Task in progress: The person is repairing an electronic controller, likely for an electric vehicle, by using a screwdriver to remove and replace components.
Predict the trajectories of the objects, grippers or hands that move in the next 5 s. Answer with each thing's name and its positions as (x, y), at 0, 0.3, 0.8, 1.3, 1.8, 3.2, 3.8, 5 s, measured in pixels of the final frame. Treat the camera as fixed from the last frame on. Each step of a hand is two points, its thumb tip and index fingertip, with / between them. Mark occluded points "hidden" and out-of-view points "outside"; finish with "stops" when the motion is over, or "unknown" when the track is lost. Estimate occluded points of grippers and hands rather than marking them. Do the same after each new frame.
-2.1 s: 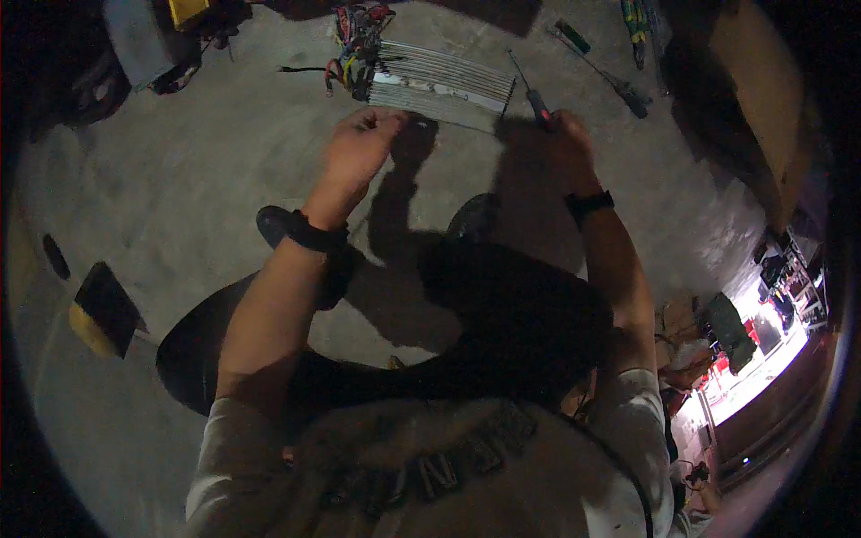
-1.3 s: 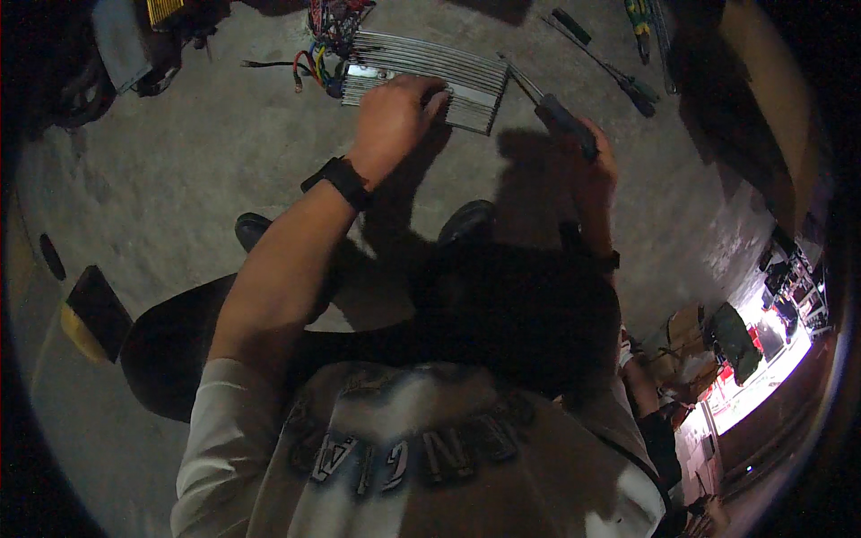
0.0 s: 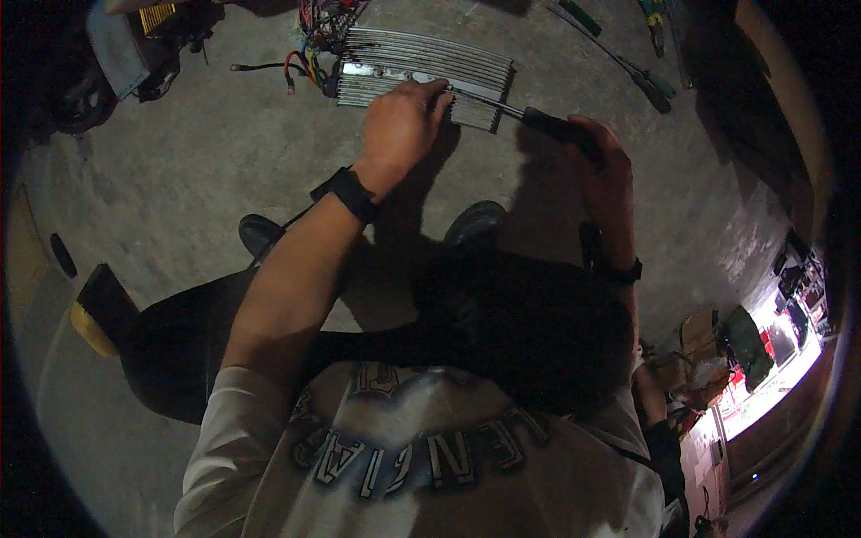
screwdriver with black and red handle: (531, 117) (529, 116) (526, 114) (525, 110) (520, 108) (489, 111) (498, 115) (536, 112)
small silver screw: hidden hidden (444, 87) (447, 85) (445, 82) (436, 88) (439, 86) (417, 57)
left hand: (450, 98)/(441, 84) (450, 96)/(442, 82) (445, 93)/(438, 81) (445, 91)/(441, 80) (441, 91)/(438, 78) (436, 93)/(421, 82) (437, 94)/(426, 81) (405, 56)/(444, 57)
right hand: (570, 148)/(573, 119) (569, 146)/(573, 117) (569, 148)/(573, 117) (567, 143)/(573, 114) (563, 139)/(568, 110) (520, 148)/(522, 115) (532, 156)/(530, 120) (540, 131)/(553, 119)

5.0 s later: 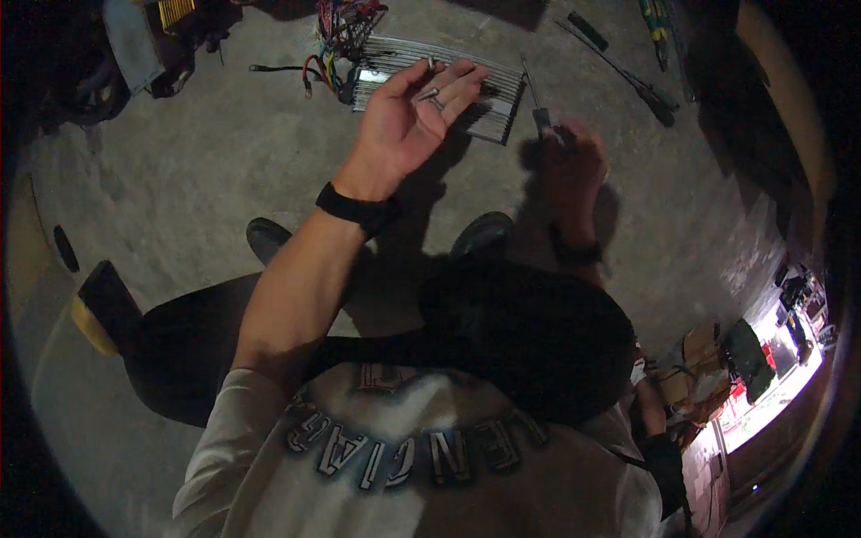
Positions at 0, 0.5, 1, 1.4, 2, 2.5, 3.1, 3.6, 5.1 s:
screwdriver with black and red handle: (542, 118) (525, 64) (525, 64) (525, 64) (525, 64) (525, 64) (525, 64) (525, 64) (548, 117)
small silver screw: (428, 95) (447, 93) (449, 93) (469, 84) (469, 96) (459, 92) (460, 95) (455, 94) (458, 87)
left hand: (420, 60)/(456, 62) (431, 57)/(477, 54) (429, 61)/(458, 58) (419, 62)/(457, 54) (381, 79)/(392, 77) (391, 90)/(397, 88) (410, 103)/(414, 99) (429, 110)/(429, 98) (464, 92)/(448, 85)
right hand: (546, 137)/(559, 125) (463, 105)/(462, 84) (463, 105)/(458, 85) (479, 95)/(471, 92) (474, 95)/(480, 91) (463, 94)/(469, 91) (463, 93)/(471, 93) (455, 90)/(468, 89) (550, 134)/(561, 122)

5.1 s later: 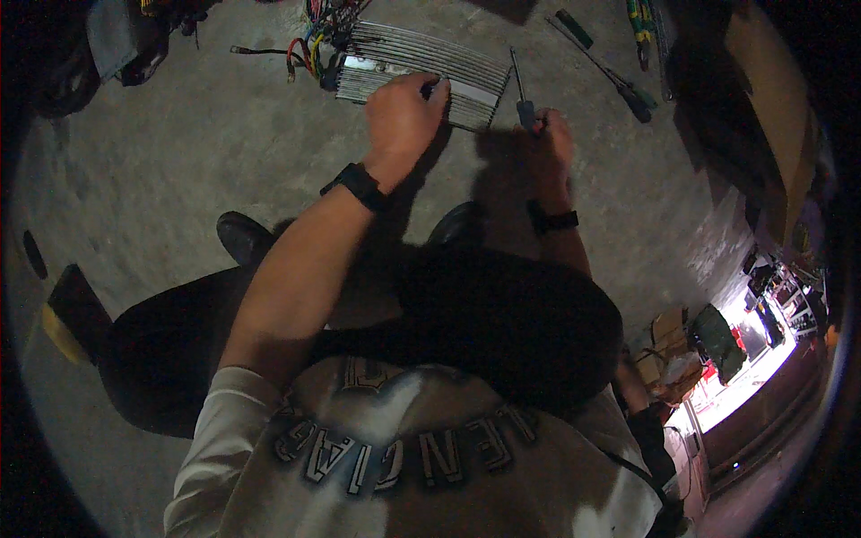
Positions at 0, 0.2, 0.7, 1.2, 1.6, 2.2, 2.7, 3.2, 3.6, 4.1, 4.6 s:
screwdriver with black and red handle: (525, 110) (533, 110) (530, 112) (551, 92) (538, 119) (534, 113) (528, 112) (532, 98) (525, 98) (522, 97) (516, 92)
right hand: (526, 127)/(537, 116) (529, 125)/(538, 119) (555, 138)/(561, 112) (572, 112)/(566, 109) (566, 131)/(561, 123) (556, 127)/(558, 121) (545, 124)/(548, 118) (548, 116)/(554, 92) (548, 116)/(549, 94) (544, 120)/(548, 90) (543, 121)/(540, 81)

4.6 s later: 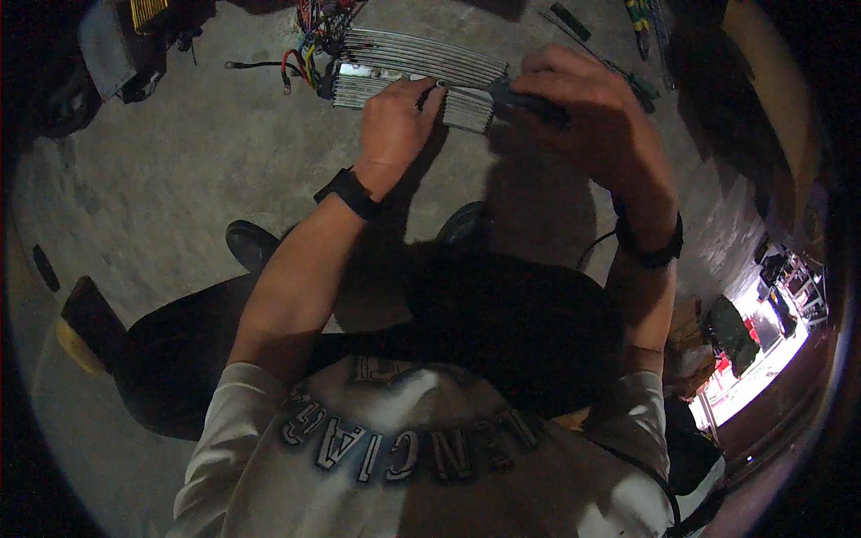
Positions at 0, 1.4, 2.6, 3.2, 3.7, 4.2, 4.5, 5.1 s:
screwdriver with black and red handle: (502, 93) (484, 111) (511, 128) (513, 158) (471, 156) stops
small silver screw: hidden hidden (426, 99) (430, 89) (445, 118) (442, 117) (447, 108) (457, 90)
left hand: (443, 92)/(430, 81) (439, 98)/(429, 84) (424, 100)/(412, 89) (432, 96)/(422, 83) (442, 130)/(433, 113) (446, 132)/(436, 111) (441, 138)/(436, 116) (418, 113)/(411, 90)
right hand: (533, 119)/(525, 80) (515, 138)/(504, 115) (528, 163)/(531, 127) (535, 174)/(535, 160) (471, 139)/(479, 122) (440, 128)/(451, 116) (441, 128)/(453, 119) (467, 95)/(472, 89)

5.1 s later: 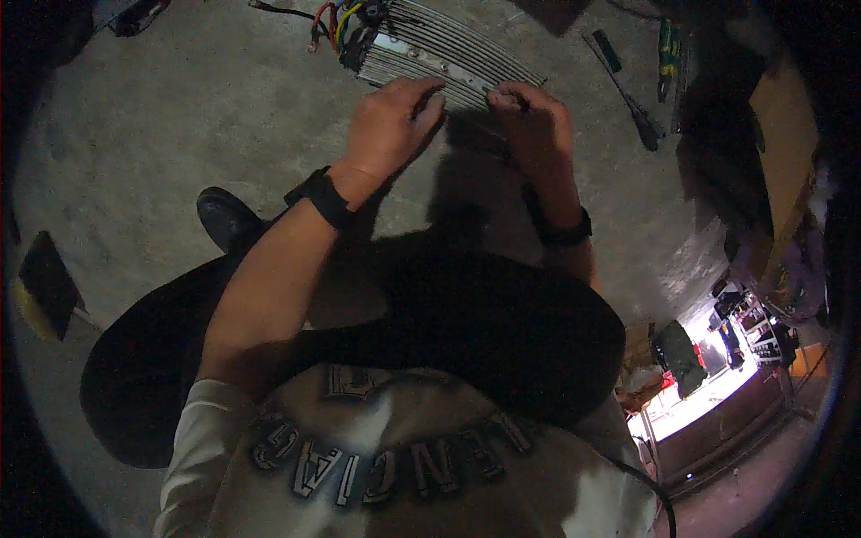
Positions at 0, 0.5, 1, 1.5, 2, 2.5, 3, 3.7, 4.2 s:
right hand: (496, 99)/(500, 94) (485, 90)/(493, 92) (484, 92)/(496, 97) (483, 90)/(494, 93) (482, 86)/(491, 94) (484, 97)/(490, 99) (482, 91)/(492, 90) (479, 92)/(484, 86) (483, 97)/(481, 89)

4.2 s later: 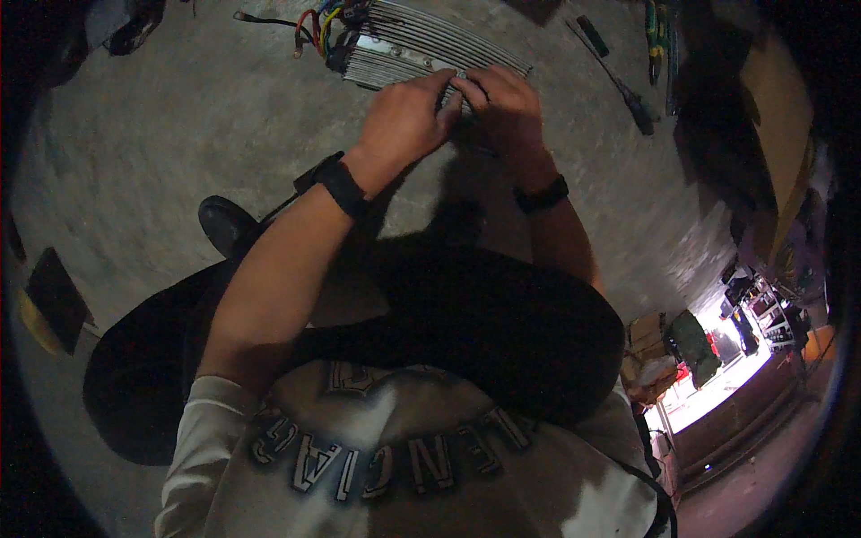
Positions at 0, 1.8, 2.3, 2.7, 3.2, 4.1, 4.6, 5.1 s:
screwdriver with black and red handle: (490, 152) (490, 152) (494, 154) (534, 169) (559, 120) (547, 119) stops
left hand: (457, 99)/(452, 73) (437, 84)/(433, 73) (444, 79)/(439, 68) (448, 83)/(445, 70) (452, 86)/(449, 74) (450, 87)/(450, 74) (455, 88)/(449, 76) (458, 90)/(449, 72)
right hand: (464, 90)/(461, 82) (494, 127)/(508, 106) (502, 175)/(508, 153) (552, 197)/(557, 159) (572, 142)/(591, 121) (563, 136)/(579, 117) stops

